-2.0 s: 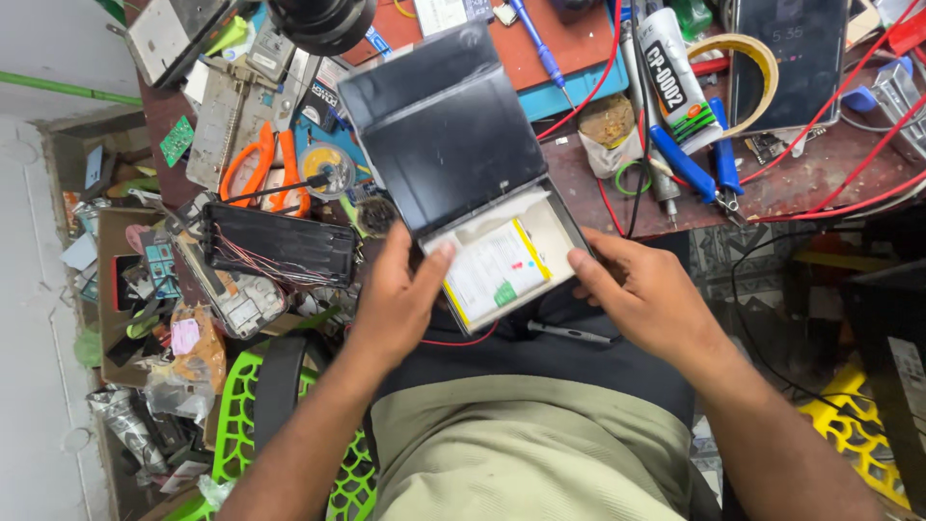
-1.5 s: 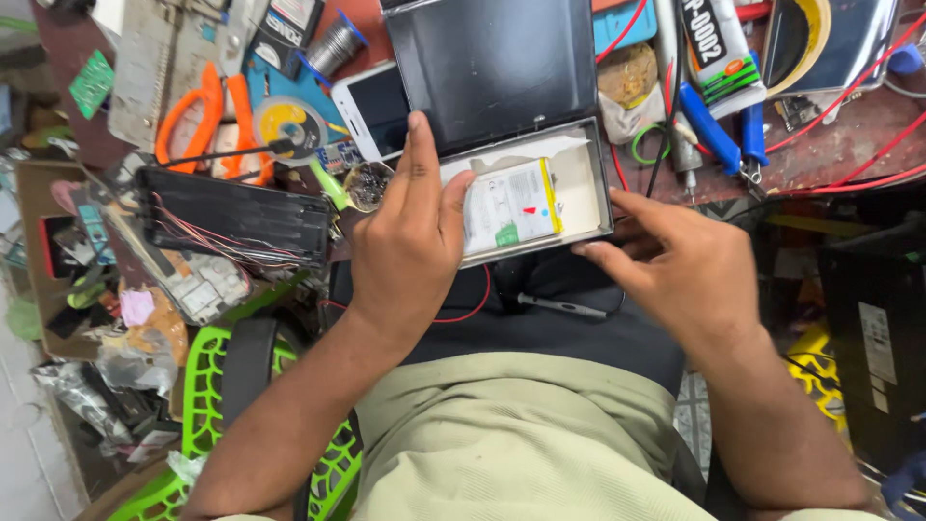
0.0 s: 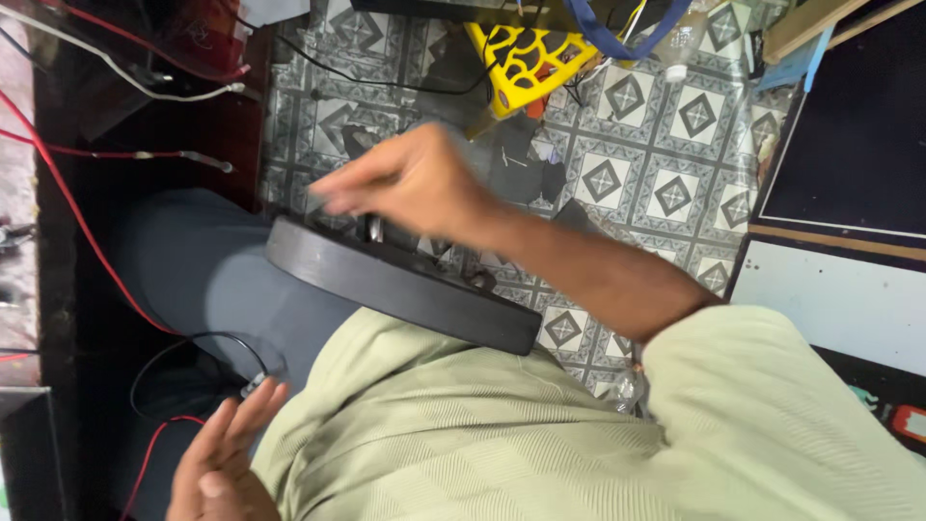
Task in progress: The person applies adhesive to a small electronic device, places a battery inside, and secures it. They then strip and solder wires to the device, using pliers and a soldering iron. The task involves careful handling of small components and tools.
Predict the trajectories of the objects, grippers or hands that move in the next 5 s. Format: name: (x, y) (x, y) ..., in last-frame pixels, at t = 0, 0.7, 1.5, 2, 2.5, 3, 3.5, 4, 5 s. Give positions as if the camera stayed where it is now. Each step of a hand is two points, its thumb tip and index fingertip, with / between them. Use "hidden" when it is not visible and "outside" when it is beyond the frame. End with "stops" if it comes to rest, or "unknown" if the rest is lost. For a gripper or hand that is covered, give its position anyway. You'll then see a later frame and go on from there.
blue wire with yellow taped end: hidden hidden hidden hidden hidden hidden hidden (298, 398) (197, 460)
left hand: (206, 481)/(232, 407) outside/(212, 502) outside/(220, 508) (235, 481)/(253, 456) (263, 466)/(275, 446) (270, 456)/(280, 436) (301, 440)/(310, 420) (326, 456)/(364, 410) (204, 482)/(222, 448)
right hand: (345, 201)/(328, 185) (627, 119)/(623, 116) (635, 157)/(636, 164) (604, 128)/(593, 128) (555, 157)/(567, 156) (524, 136)/(522, 125) outside (425, 454)/(432, 435) unknown

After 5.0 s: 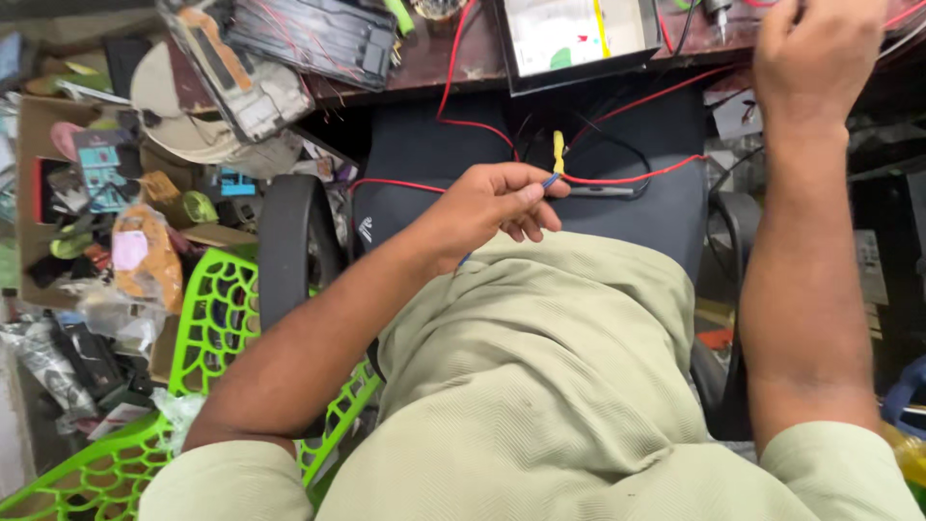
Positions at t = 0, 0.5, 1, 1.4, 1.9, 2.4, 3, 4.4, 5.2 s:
blue wire with yellow taped end: (554, 178) (562, 190) (568, 192) (546, 157) (548, 185) (556, 200) (557, 189) (556, 206) (542, 181)
short red wire: (637, 177) (638, 192) (643, 202) (625, 176) (625, 211) (633, 218) (643, 231) (652, 247) (590, 209)
blue-handled wire cutters: hidden hidden (881, 20) (546, 292) (564, 241) (576, 233) (583, 234) (563, 239) (663, 232)
left hand: (537, 189)/(558, 194) (550, 204)/(572, 197) (552, 203)/(552, 200) (528, 169)/(528, 163) (523, 192)/(524, 184) (536, 209)/(535, 200) (530, 183)/(532, 178) (546, 175)/(538, 183) (533, 179)/(520, 157)

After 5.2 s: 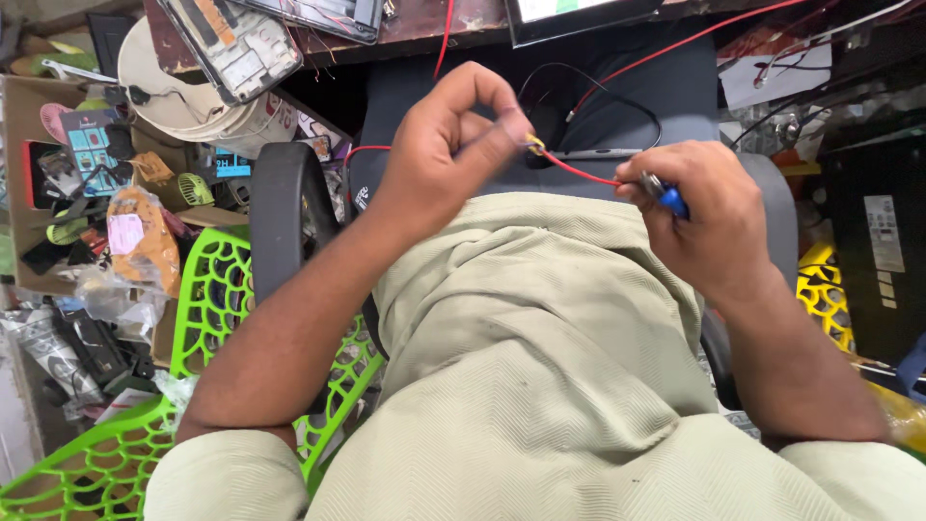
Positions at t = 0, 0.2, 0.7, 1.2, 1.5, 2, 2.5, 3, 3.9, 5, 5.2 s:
blue wire with yellow taped end: (532, 143) (511, 178) (496, 169) (463, 149) (463, 155) (460, 155) (459, 156) (455, 155) (517, 204) (521, 218) (537, 235)
short red wire: (586, 174) (579, 191) (603, 148) (608, 102) (610, 109) (608, 111) (607, 109) (606, 108) (602, 161) (604, 145) (661, 115)
blue-handled wire cutters: (666, 195) (652, 216) (702, 193) (613, 173) (612, 175) (613, 170) (617, 168) (618, 166) (575, 217) (614, 163) (650, 154)
left hand: (522, 140)/(508, 117) (558, 192)/(555, 154) (537, 150)/(538, 161) (479, 92)/(489, 124) (477, 97)/(487, 128) (474, 98)/(483, 133) (471, 98)/(480, 132) (466, 96)/(476, 129) (533, 154)/(540, 175) (551, 163)/(558, 180) (569, 183)/(573, 201)
right hand: (624, 183)/(634, 171) (633, 191)/(632, 187) (647, 181)/(679, 155) (628, 162)/(590, 150) (627, 159)/(588, 150) (628, 152)/(588, 145) (627, 149)/(592, 145) (630, 146)/(595, 146) (556, 227)/(541, 190) (599, 170)/(590, 149) (653, 152)/(652, 133)

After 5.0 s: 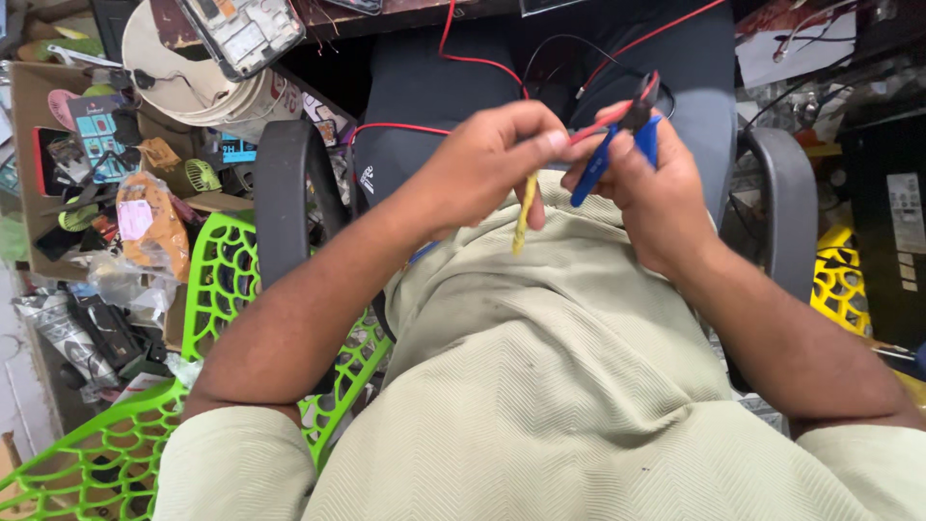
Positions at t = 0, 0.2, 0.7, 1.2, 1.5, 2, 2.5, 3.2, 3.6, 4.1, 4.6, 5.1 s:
blue wire with yellow taped end: (528, 195) (545, 213) (534, 142) (579, 121) (572, 133) (462, 161) (657, 71) (741, 11) outside outside outside outside
short red wire: (615, 119) (675, 87) hidden hidden hidden hidden hidden hidden hidden hidden hidden hidden
blue-handled wire cutters: (625, 137) (663, 128) (786, 117) (788, 111) (847, 113) (771, 235) (871, 123) (898, 106) outside outside (664, 143) (675, 151)
left hand: (560, 138)/(567, 156) (579, 159)/(582, 178) (514, 81)/(554, 91) (366, 1)/outside (307, 16)/outside outside outside outside outside outside (670, 31)/outside (670, 62)/outside
right hand: (610, 145)/(601, 124) (667, 126)/(665, 106) (687, 169)/(734, 82) (720, 151)/(732, 92) (780, 139)/(808, 105) (693, 241)/(706, 238) (793, 175)/(809, 141) (820, 154)/(836, 127) (902, 177)/(916, 153) outside (662, 149)/(631, 128) (662, 150)/(644, 123)

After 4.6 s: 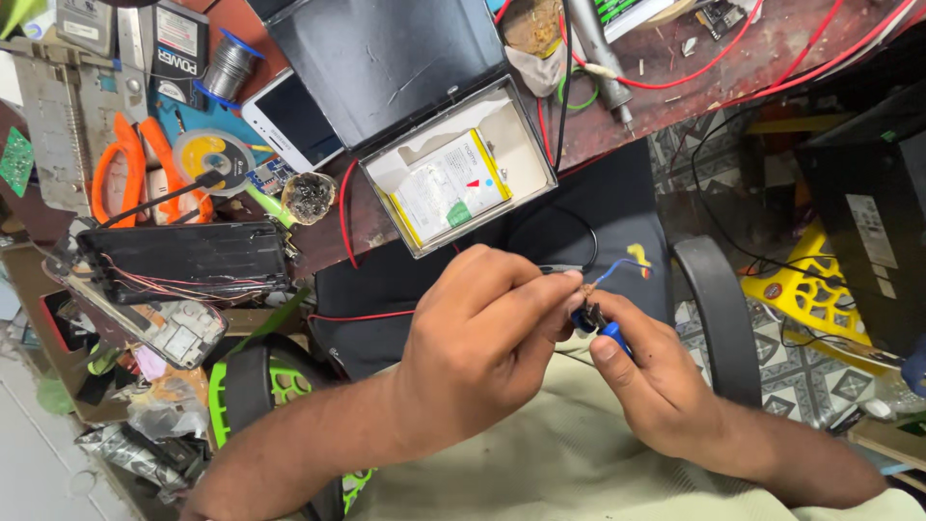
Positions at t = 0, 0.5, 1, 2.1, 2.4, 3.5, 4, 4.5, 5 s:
blue wire with yellow taped end: (611, 271) (611, 258) (633, 259) (513, 346) (523, 346) hidden hidden outside (843, 250)
blue-handled wire cutters: (600, 326) (612, 334) (612, 333) (620, 391) (705, 338) hidden hidden outside outside
left hand: (567, 307)/(574, 276) (575, 325)/(584, 293) (587, 334)/(579, 322) (563, 415)/(525, 407) (549, 415)/(543, 397) (349, 342)/(330, 337) (285, 325)/(294, 346) (313, 327)/(300, 353) (537, 335)/(519, 347)
right hand: (598, 344)/(569, 301) (598, 343)/(580, 296) (602, 349)/(575, 314) (624, 385)/(606, 379) (643, 370)/(664, 328) unknown

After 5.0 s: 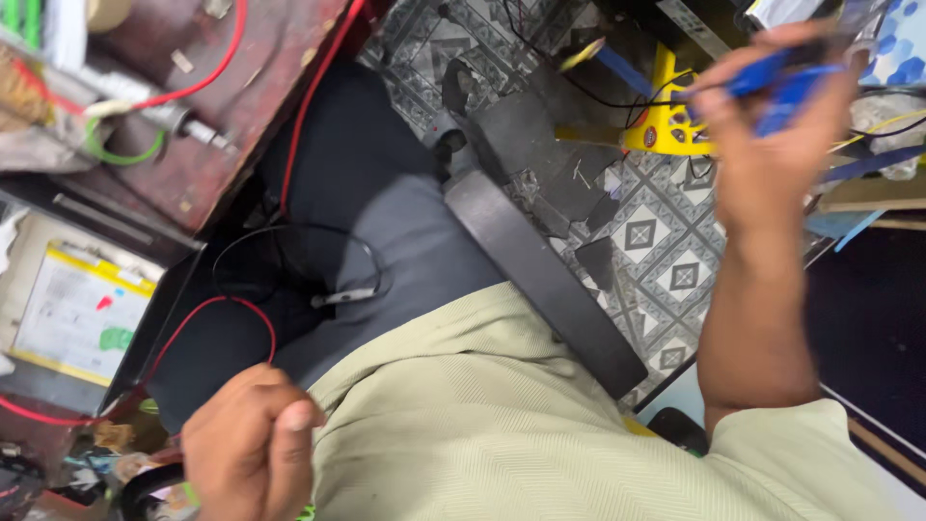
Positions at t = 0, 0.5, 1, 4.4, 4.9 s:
blue-handled wire cutters: (774, 87) (529, 152) (535, 106) hidden (520, 145)
left hand: (309, 393)/(304, 410) (591, 219)/(560, 223) (576, 220)/(561, 207) (532, 240)/(512, 245) (577, 196)/(551, 205)
right hand: (699, 97)/(763, 62) (526, 157)/(519, 127) (519, 104)/(519, 88) (560, 52)/(571, 53) (509, 123)/(497, 135)

